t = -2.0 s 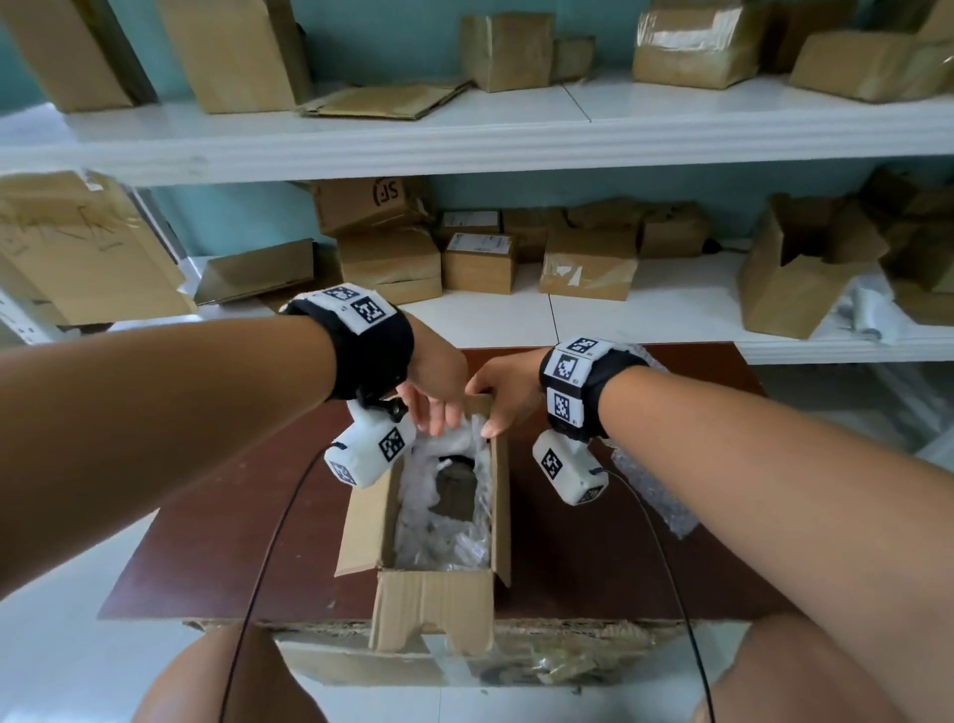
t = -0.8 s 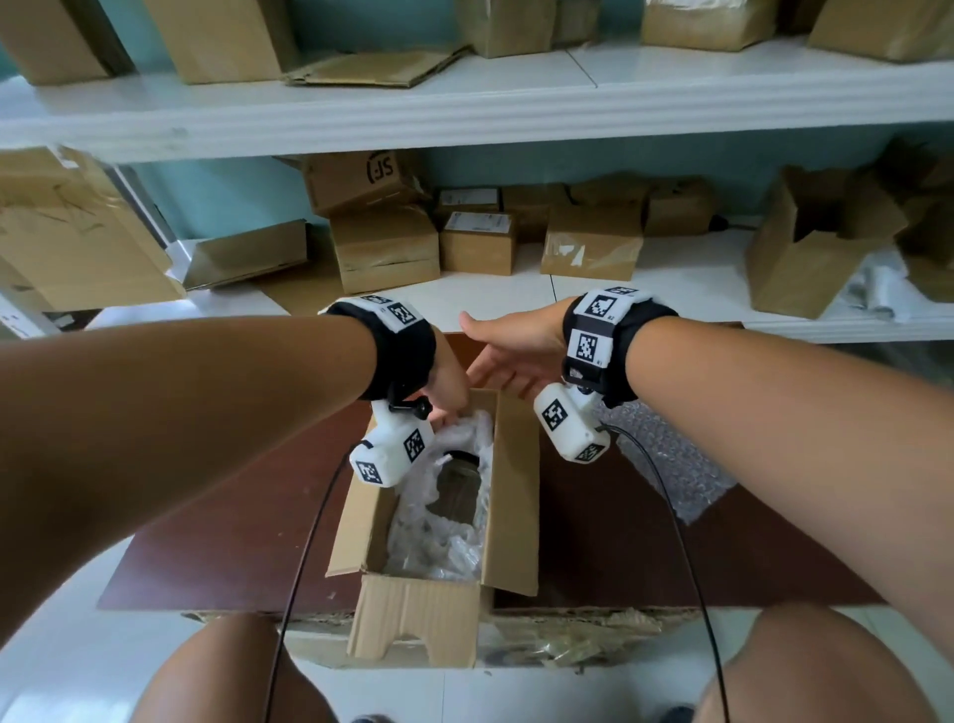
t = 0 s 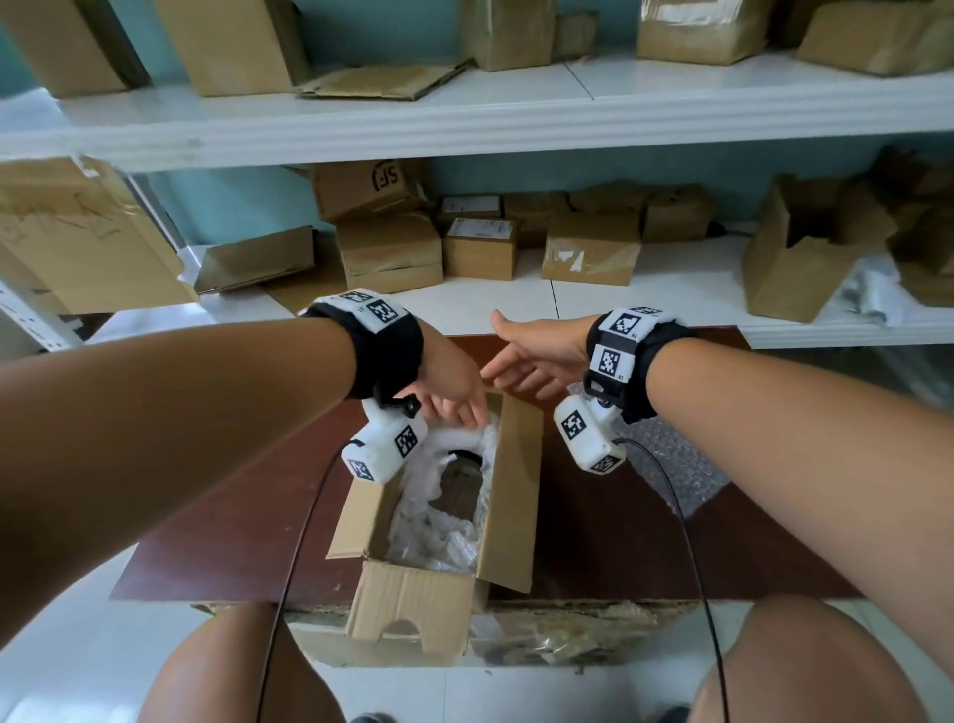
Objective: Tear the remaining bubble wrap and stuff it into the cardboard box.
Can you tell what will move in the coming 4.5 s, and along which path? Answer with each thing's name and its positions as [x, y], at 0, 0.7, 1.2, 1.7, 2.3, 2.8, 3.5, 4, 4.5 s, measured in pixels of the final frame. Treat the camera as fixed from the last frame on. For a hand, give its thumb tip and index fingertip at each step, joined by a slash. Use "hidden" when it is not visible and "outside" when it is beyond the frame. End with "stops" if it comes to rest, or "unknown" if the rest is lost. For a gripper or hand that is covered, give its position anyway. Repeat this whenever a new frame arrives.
small open cardboard box: [440, 517] [454, 487] [453, 501] [453, 501] [453, 501] [469, 488] stops
bubble wrap sheet: [668, 456] [611, 392] [535, 365] [425, 393] [425, 434] [467, 478] [481, 477] stops
left hand: [450, 415]/[477, 429] [410, 396]/[420, 394] [524, 326]/[510, 271] [439, 296]/[440, 263] [434, 379]/[468, 381] [470, 414]/[486, 406] [457, 444]/[476, 441] [472, 464]/[444, 460] [465, 453]/[463, 451]
right hand: [492, 315]/[489, 381] [634, 438]/[635, 434] [556, 321]/[531, 299] [482, 331]/[485, 311] [484, 425]/[487, 399] [526, 450]/[494, 417] [525, 442]/[485, 416] [525, 445]/[487, 423] [524, 441]/[491, 423]

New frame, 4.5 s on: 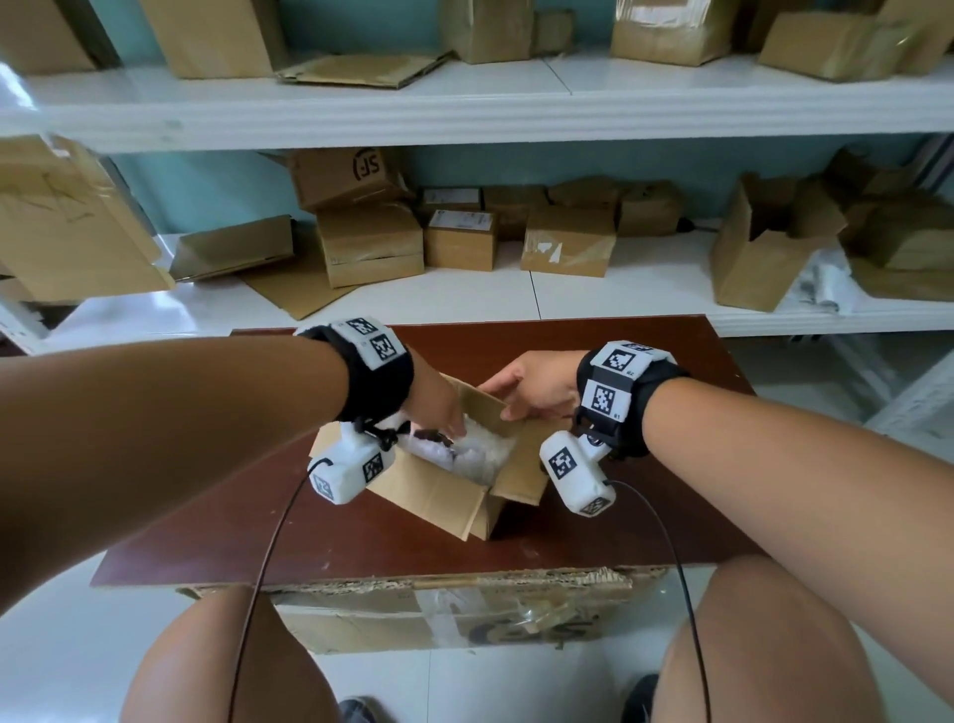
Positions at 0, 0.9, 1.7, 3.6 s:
small open cardboard box: [452, 462] [455, 430] [441, 434] [478, 469]
bubble wrap sheet: [465, 450] [468, 405] [437, 398] [471, 444]
left hand: [451, 432]/[448, 432] [416, 400]/[409, 395] [404, 436]/[432, 416] [439, 374]/[458, 371]
right hand: [508, 419]/[475, 403] [474, 375]/[490, 398] [445, 402]/[473, 408] [490, 406]/[494, 409]

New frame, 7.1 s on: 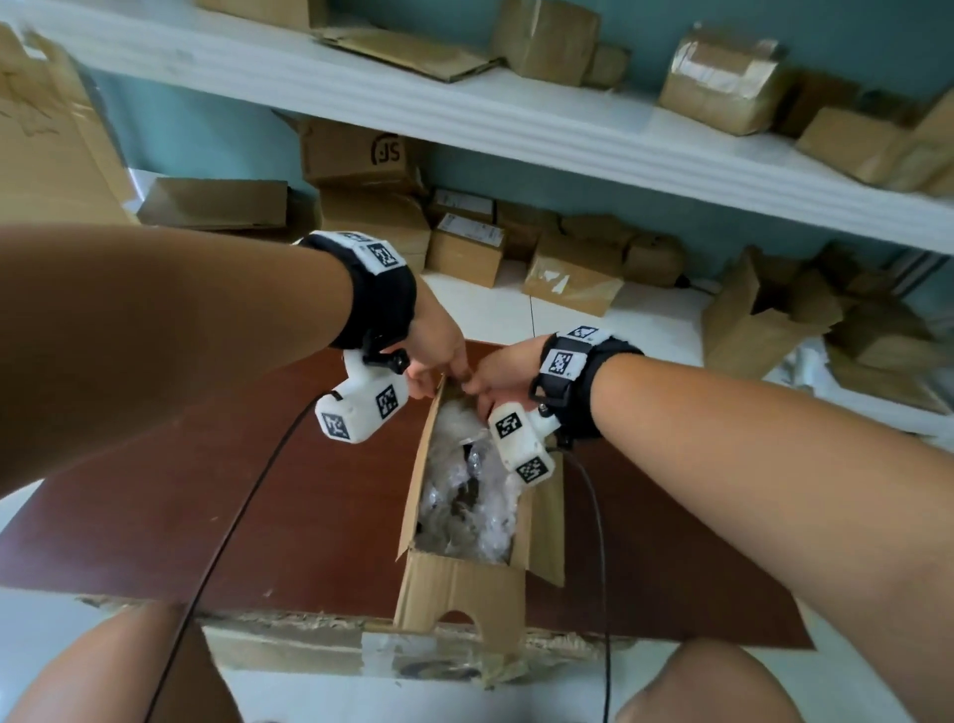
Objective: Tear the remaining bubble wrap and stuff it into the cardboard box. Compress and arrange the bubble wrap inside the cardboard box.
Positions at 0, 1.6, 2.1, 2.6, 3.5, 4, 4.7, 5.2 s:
bubble wrap sheet: [467, 474] [463, 464] [466, 479] [468, 474] [466, 488] [427, 457] [431, 475] [430, 480]
left hand: [412, 373]/[459, 387] [429, 405]/[428, 388] [426, 393]/[445, 400] [448, 413]/[444, 394] [401, 463]/[420, 424] [390, 464]/[401, 447] [411, 527]/[406, 447] [398, 538]/[410, 431]
right hand: [469, 394]/[475, 417] [489, 419]/[491, 467] [482, 356]/[483, 391] [499, 342]/[502, 406] [467, 484]/[482, 483] [447, 462]/[456, 475] [452, 484]/[469, 478] [440, 473]/[456, 494]

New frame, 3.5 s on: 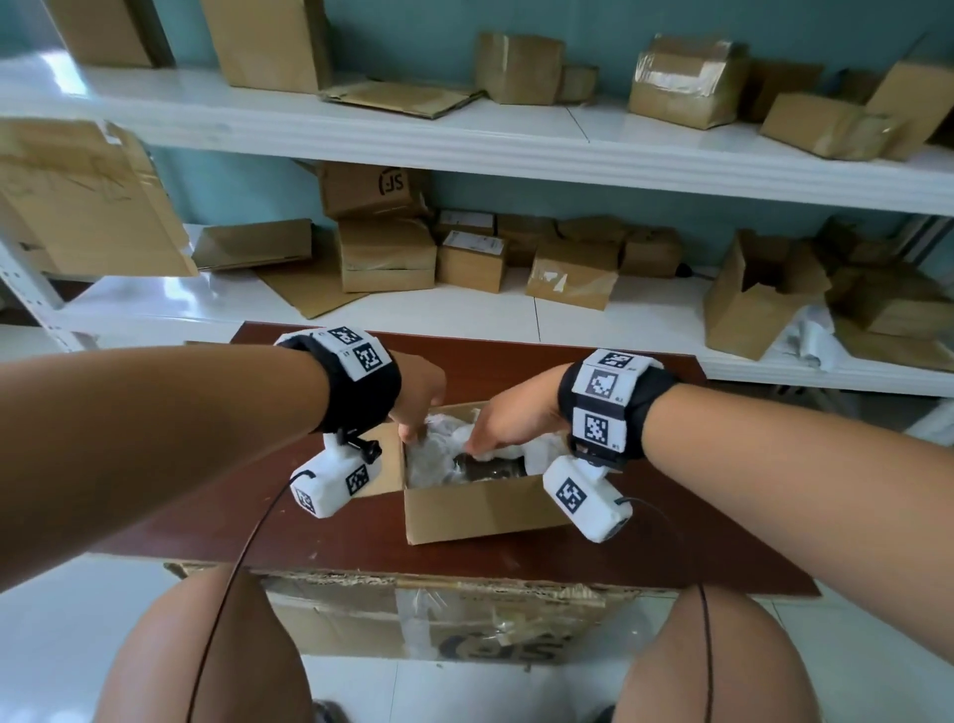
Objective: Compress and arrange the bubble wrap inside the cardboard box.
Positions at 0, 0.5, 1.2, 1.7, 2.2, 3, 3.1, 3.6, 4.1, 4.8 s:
small open cardboard box: [480, 480] [466, 467] [474, 473] [475, 474] [475, 482] [474, 483] [471, 483] [470, 484] [465, 487] [459, 491]
bubble wrap sheet: [470, 450] [436, 429] [441, 444] [444, 453] [471, 461] [471, 462] [469, 461] [458, 459] [444, 460] [435, 462]
left hand: [414, 433]/[430, 404] [405, 436]/[415, 424] [425, 483]/[420, 424] [415, 493]/[423, 412] [394, 491]/[443, 398] [391, 492]/[442, 393] [393, 493]/[442, 395] [391, 494]/[442, 395] [445, 437]/[434, 399] [480, 380]/[435, 405]
right hand: [469, 445]/[486, 449] [455, 434]/[461, 441] [460, 452]/[473, 444] [452, 447]/[467, 465] [475, 399]/[481, 441] [497, 386]/[522, 446] [500, 396]/[509, 461] [494, 397]/[500, 432] [478, 398]/[498, 483] [448, 456]/[487, 527]

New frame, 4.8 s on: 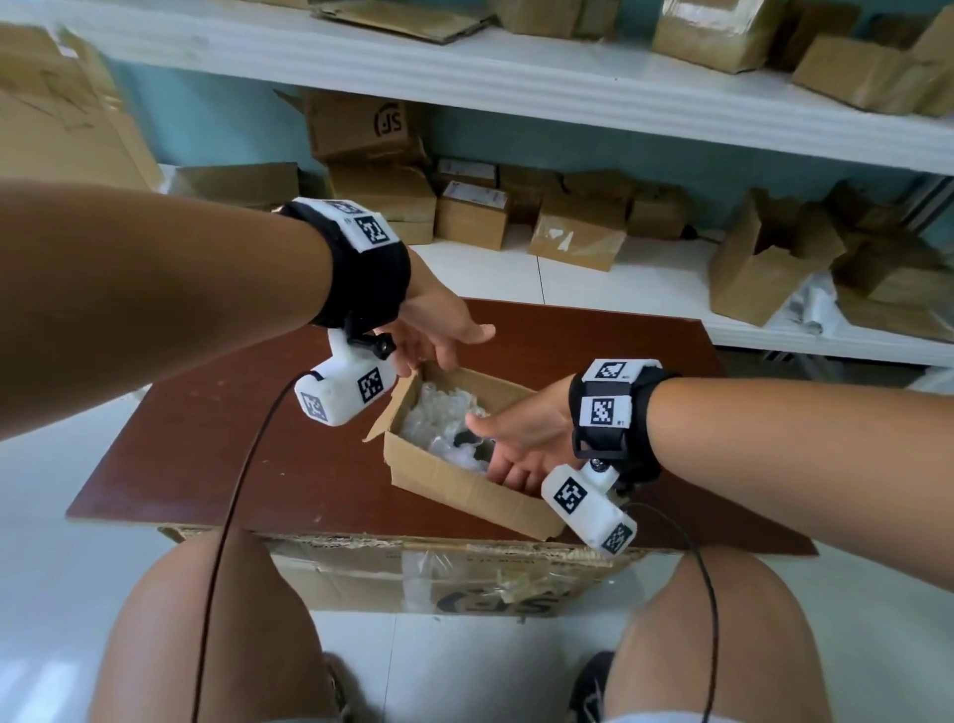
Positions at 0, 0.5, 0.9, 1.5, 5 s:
small open cardboard box: [470, 455] [476, 455] [471, 450] [475, 452] [489, 450]
bubble wrap sheet: [444, 425] [451, 425] [440, 400] [439, 418] [486, 427]
right hand: [459, 419]/[496, 490] [461, 368]/[493, 449] [382, 407]/[437, 472] [444, 397]/[485, 467] [538, 344]/[563, 406]

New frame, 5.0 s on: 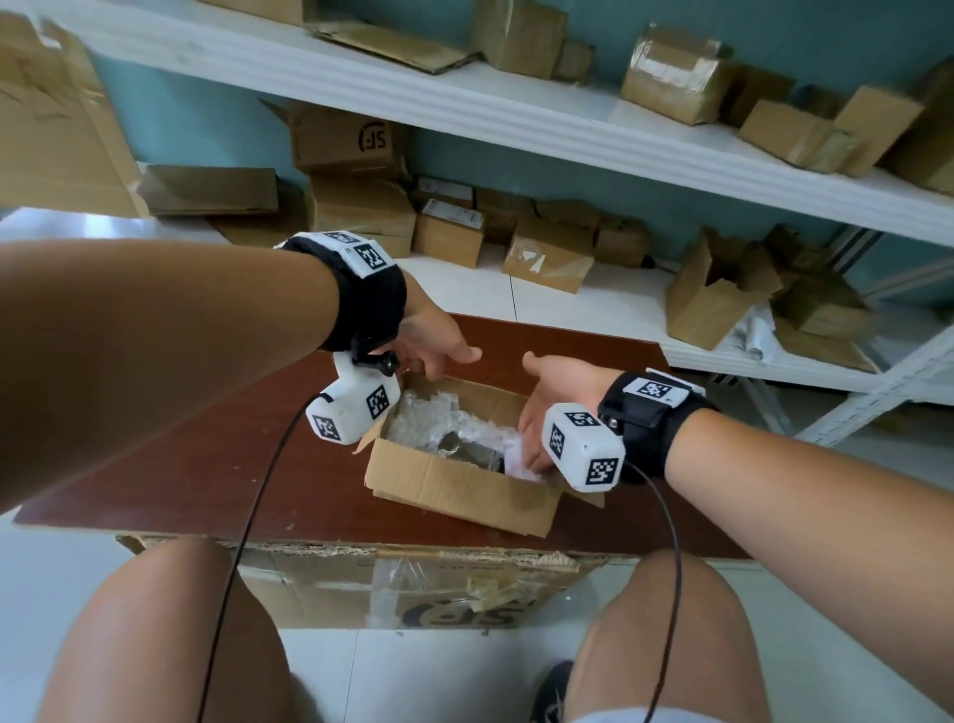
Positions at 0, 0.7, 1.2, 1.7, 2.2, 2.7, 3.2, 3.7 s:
small open cardboard box: [465, 459] [464, 457] [475, 458] [451, 460] [447, 468] [439, 476] [434, 482] [432, 480]
bubble wrap sheet: [465, 435] [467, 432] [484, 444] [484, 444] [467, 470] [460, 471] stops
left hand: [474, 360]/[424, 377] [461, 371]/[425, 372] [405, 451]/[374, 442] [424, 371]/[419, 367] [478, 430]/[488, 444] [473, 431]/[479, 424] [497, 428]/[488, 426] [483, 432]/[466, 422]
right hand: [515, 359]/[535, 419] [512, 371]/[530, 417] [535, 341]/[521, 366] [510, 406]/[513, 423] [533, 377]/[510, 379] [520, 332]/[504, 380] [523, 341]/[504, 380] [515, 348]/[502, 386]

